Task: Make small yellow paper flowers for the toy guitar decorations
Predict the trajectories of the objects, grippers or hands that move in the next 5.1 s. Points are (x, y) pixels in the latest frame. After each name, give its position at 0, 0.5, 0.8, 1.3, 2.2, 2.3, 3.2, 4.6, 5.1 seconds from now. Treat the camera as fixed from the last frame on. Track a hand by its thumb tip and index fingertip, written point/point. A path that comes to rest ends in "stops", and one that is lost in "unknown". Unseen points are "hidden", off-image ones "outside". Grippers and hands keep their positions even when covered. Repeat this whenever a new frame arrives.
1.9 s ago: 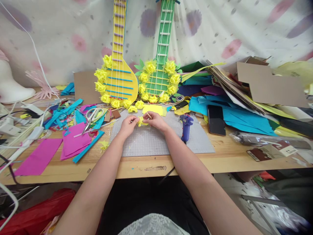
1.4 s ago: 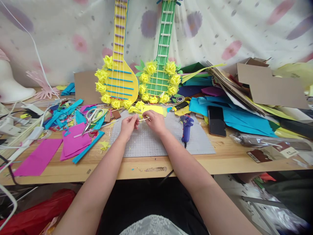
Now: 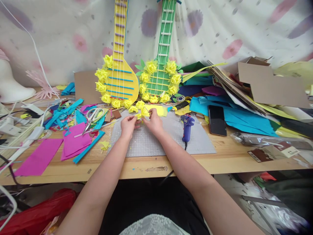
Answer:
yellow paper flower: (143, 114) (138, 114) (141, 113) (144, 112) (140, 116) (139, 116) (133, 114) (137, 112) (139, 113)
thin wooden stick: (146, 117) (136, 117) (139, 116) hidden hidden hidden (137, 118) hidden (145, 113)
right hand: (142, 117)/(147, 113) (139, 118)/(136, 117) (142, 117)/(141, 116) (143, 116)/(143, 115) (141, 118)/(143, 115) (141, 118)/(144, 114) (139, 118)/(142, 119) (141, 117)/(140, 112) (140, 118)/(142, 112)

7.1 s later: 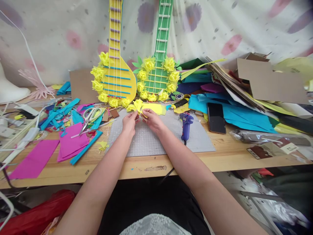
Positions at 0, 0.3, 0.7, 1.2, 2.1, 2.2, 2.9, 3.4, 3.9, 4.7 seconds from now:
thin wooden stick: (144, 116) (140, 117) hidden hidden (139, 119) stops
right hand: (142, 112)/(144, 111) (139, 116)/(144, 112) (139, 114)/(145, 111) (139, 115)/(147, 111) (139, 116)/(147, 111) (138, 116)/(146, 111) (139, 116)/(146, 113) (140, 117)/(146, 113) (140, 116)/(147, 112) (137, 118)/(145, 113)

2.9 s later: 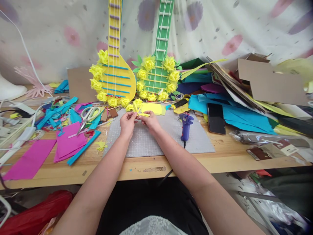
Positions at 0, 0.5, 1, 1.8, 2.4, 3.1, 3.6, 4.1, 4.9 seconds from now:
yellow paper flower: (139, 112) (138, 112) (138, 111) (137, 113) (136, 111) (135, 112) (126, 107) (135, 112) (144, 111)
thin wooden stick: (138, 119) (138, 118) (137, 118) (137, 119) (138, 117) (138, 117) (135, 118) (143, 111) (147, 108)
left hand: (137, 112)/(135, 114) (138, 110)/(135, 114) (136, 111)/(134, 113) (136, 112)/(134, 114) (136, 111)/(132, 113) (136, 111)/(132, 113) (127, 108)/(124, 112) (136, 112)/(131, 114) (144, 117)/(137, 116)
right hand: (138, 116)/(145, 113) (139, 116)/(146, 112) (139, 116)/(147, 111) (136, 118)/(145, 112) (136, 119)/(144, 112) (137, 120)/(143, 112) (141, 122)/(143, 114) (139, 119)/(140, 116) (145, 116)/(147, 116)

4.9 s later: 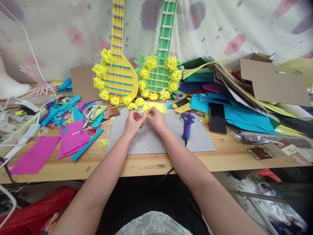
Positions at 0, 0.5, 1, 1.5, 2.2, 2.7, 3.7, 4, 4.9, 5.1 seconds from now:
yellow paper flower: (146, 110) (143, 113) (143, 114) (141, 113) (141, 112) (140, 111) (140, 111) (140, 112) (142, 116) (141, 116)
thin wooden stick: (149, 107) (148, 110) (145, 111) stops
left hand: (146, 116)/(139, 115) (140, 116)/(138, 115) (141, 114)/(138, 117) (139, 113)/(140, 114) (141, 115)/(140, 113) (138, 115)/(139, 114) stops
right hand: (147, 115)/(149, 115) (147, 117)/(147, 116) (141, 117)/(142, 111) stops

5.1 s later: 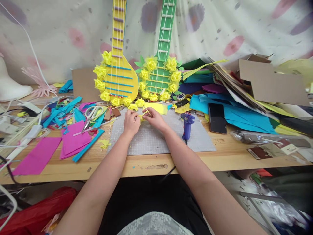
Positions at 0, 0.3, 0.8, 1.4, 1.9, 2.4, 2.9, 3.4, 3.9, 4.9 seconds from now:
yellow paper flower: (142, 117) (141, 117) (142, 110) (139, 108) (142, 110) (144, 110) (142, 112) (141, 111) (142, 110) (143, 110)
thin wooden stick: (145, 113) (145, 112) (143, 113) (140, 117) hidden hidden hidden hidden hidden hidden
left hand: (137, 117)/(140, 118) (137, 115)/(139, 116) (138, 108)/(141, 115) (140, 112)/(138, 112) (140, 113)/(139, 111) (142, 114)/(141, 111) (139, 113)/(138, 112) (137, 112)/(135, 113) (138, 112)/(134, 115) (140, 112)/(136, 114)

